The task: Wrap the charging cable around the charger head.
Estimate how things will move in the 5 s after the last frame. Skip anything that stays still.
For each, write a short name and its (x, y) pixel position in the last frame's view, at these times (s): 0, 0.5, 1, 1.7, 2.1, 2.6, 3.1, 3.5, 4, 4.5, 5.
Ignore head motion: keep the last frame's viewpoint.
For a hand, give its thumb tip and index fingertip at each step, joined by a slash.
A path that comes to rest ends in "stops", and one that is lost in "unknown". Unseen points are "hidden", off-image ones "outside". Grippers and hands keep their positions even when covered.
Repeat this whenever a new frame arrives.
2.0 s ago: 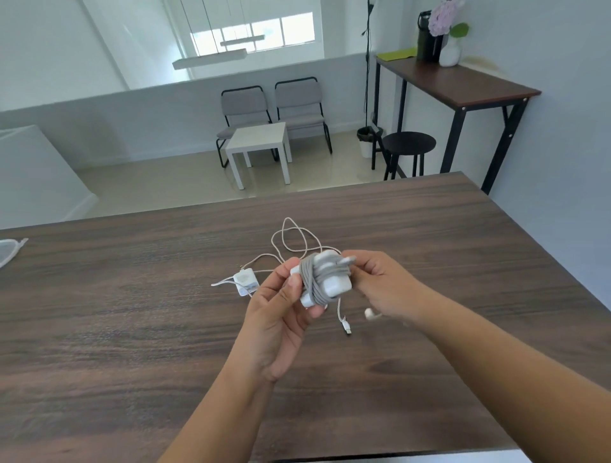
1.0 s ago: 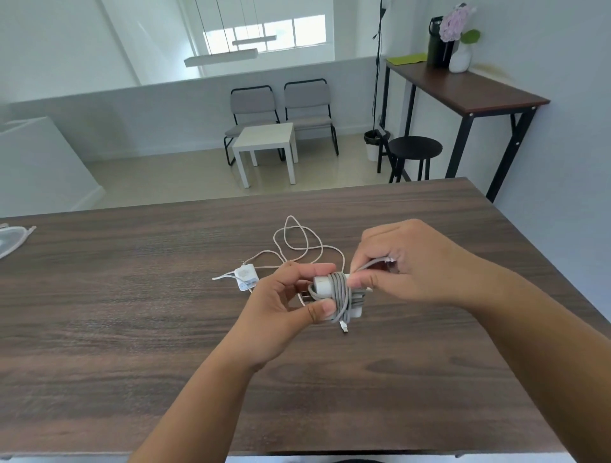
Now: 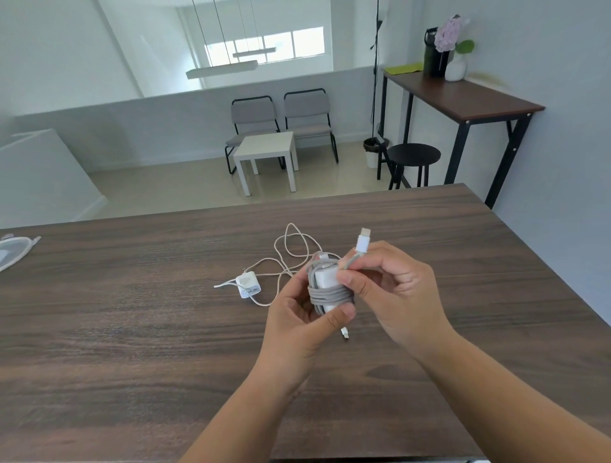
white charger with grey cable: (330, 285) (320, 280) (309, 284) (307, 271) (303, 272) (295, 275) (298, 274) (299, 273) (317, 274) (297, 294) (359, 313)
left hand: (357, 311)/(333, 262) (353, 310)/(317, 244) (341, 312)/(304, 266) (336, 292)/(299, 258) (332, 293)/(297, 258) (323, 294)/(288, 263) (323, 294)/(292, 267) (328, 293)/(293, 263) (342, 301)/(307, 260) (328, 309)/(302, 274) (359, 340)/(361, 288)
right hand: (342, 273)/(346, 269) (353, 268)/(343, 270) (346, 270)/(349, 289) (334, 268)/(338, 287) (331, 260)/(339, 282) (316, 273)/(322, 275) (322, 276)/(322, 273) (316, 274)/(318, 268) (331, 263)/(324, 249) (319, 302)/(319, 283) (373, 321)/(375, 297)

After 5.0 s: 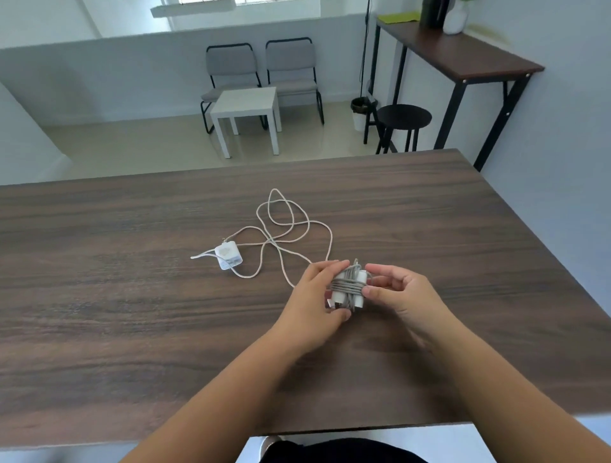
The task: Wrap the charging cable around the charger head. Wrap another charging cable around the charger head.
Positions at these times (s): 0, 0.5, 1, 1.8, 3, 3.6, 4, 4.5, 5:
white charger with grey cable: (348, 287) (377, 291) (377, 292) (369, 290) stops
white charger with white cable: (228, 255) (228, 255) (228, 255) (226, 256) (232, 266) (223, 229) (198, 226) (160, 193) (146, 193)
left hand: (347, 313)/(350, 260) (382, 317)/(377, 267) (378, 316)/(365, 264) (238, 258)/(229, 249) (253, 279)/(251, 254) (211, 233)/(230, 189) (174, 233)/(202, 183) (154, 204)/(153, 175) (155, 202)/(150, 179)
right hand: (362, 294)/(364, 269) (390, 293)/(389, 275) (394, 290)/(392, 272) (349, 263)/(334, 261) (280, 257)/(272, 234) (241, 236)/(230, 233) (229, 208)/(223, 210) (214, 198)/(205, 186) (171, 227)/(180, 235)

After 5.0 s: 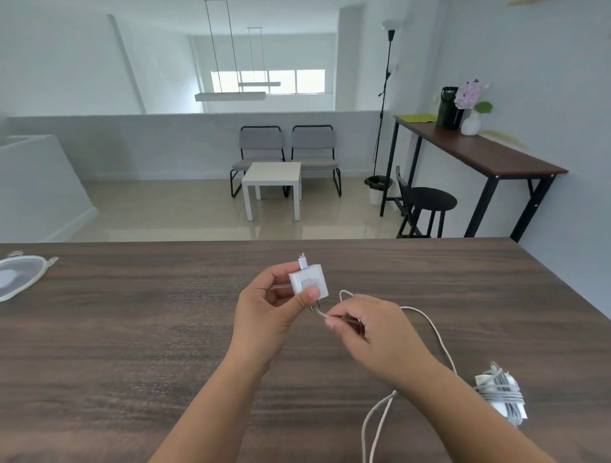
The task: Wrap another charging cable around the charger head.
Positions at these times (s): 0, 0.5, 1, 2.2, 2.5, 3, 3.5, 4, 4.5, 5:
white charger with white cable: (308, 284) (319, 311) (328, 317) (299, 249) (288, 237) (328, 260) (315, 269) (302, 291) (286, 310) (301, 311)
left hand: (318, 293)/(303, 267) (325, 317)/(326, 287) (327, 318)/(332, 284) (297, 251)/(300, 237) (288, 239)/(290, 226) (325, 264)/(329, 249) (312, 269)/(316, 258) (303, 290)/(302, 259) (290, 308)/(294, 276) (301, 313)/(303, 283)
right hand: (331, 319)/(328, 325) (335, 309)/(342, 306) (340, 283)/(340, 295) (377, 327)/(368, 315) (392, 341)/(380, 330) (324, 310)/(320, 293) (336, 311)/(328, 311) (321, 291)/(319, 309) (294, 282)/(315, 291) (303, 276)/(322, 292)

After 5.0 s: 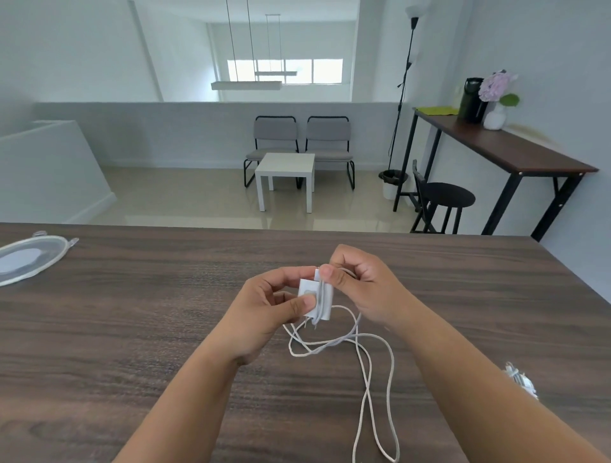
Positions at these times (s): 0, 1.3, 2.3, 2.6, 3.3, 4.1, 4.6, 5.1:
white charger with white cable: (316, 299) (288, 270) (299, 284) (299, 295) (299, 269) (292, 269) (306, 289) (318, 305)
left hand: (315, 302)/(317, 272) (286, 272)/(278, 263) (303, 287)/(291, 271) (299, 298)/(302, 271) (299, 271)/(291, 248) (294, 268)/(284, 257) (307, 288)/(302, 270) (318, 307)/(319, 283)
right hand: (318, 265)/(336, 282) (305, 311)/(317, 333) (315, 301)/(327, 317) (316, 276)/(323, 281) (306, 275)/(294, 279) (308, 286)/(309, 298) (316, 267)/(318, 273) (315, 262)/(324, 265)

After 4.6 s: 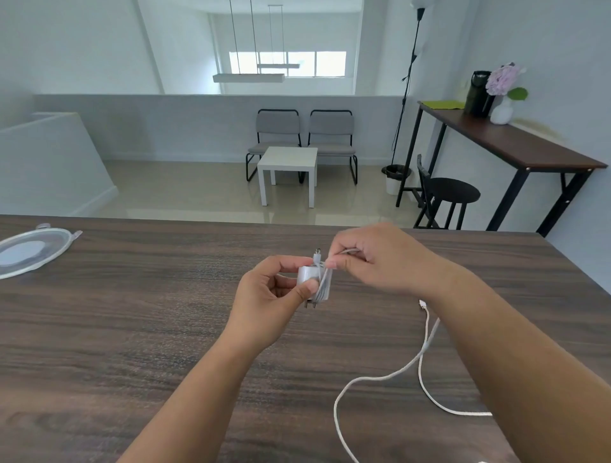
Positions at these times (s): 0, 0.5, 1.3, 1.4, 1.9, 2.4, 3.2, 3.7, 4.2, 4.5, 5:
white charger with white cable: (314, 284) (327, 300) (305, 260) (301, 256) (297, 263) (297, 259) (323, 300) (322, 276) (323, 270) (326, 283) (325, 280)
left hand: (315, 283)/(310, 264) (327, 302)/(328, 278) (304, 264)/(294, 236) (298, 261)/(289, 234) (293, 269)/(290, 240) (291, 264)/(293, 241) (318, 303)/(322, 273) (314, 280)/(305, 253) (324, 266)/(327, 253) (333, 283)/(334, 267) (327, 294)/(314, 267)
right hand: (324, 261)/(327, 267) (323, 256)/(333, 259) (313, 286)/(298, 284) (311, 290)/(296, 282) (315, 285)/(316, 295) (314, 275)/(317, 287) (322, 264)/(327, 266) (331, 244)/(341, 253) (348, 244)/(354, 254) (340, 248)/(342, 252) (329, 276)/(318, 270)

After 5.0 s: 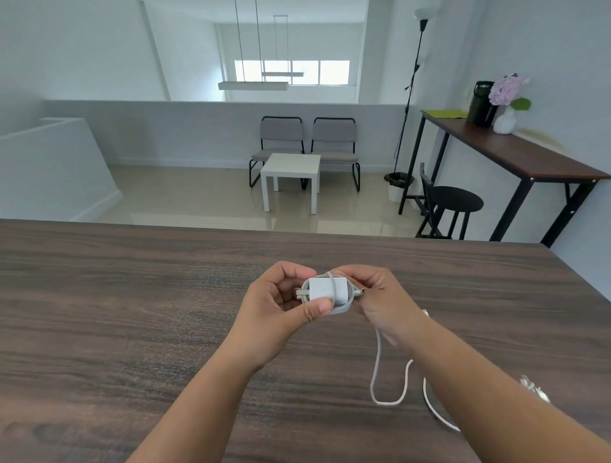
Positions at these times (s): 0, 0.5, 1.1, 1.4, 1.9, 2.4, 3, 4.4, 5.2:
white charger with white cable: (328, 292) (321, 279) (330, 303) (339, 312) (311, 265) (317, 281) (330, 300) (319, 289) (323, 278)
left hand: (331, 308)/(317, 280) (329, 287)/(317, 258) (338, 318)/(335, 281) (336, 325)/(334, 287) (306, 269)/(303, 258) (315, 281)/(307, 266) (335, 312)/(328, 281) (327, 291)/(321, 274) (315, 281)/(315, 257)
right hand: (332, 288)/(321, 281) (328, 309)/(324, 318) (341, 290)/(343, 294) (342, 280)/(343, 282) (328, 298)/(312, 285) (324, 299)/(326, 305) (339, 276)/(338, 283) (333, 286)/(335, 290) (319, 292)/(315, 295)

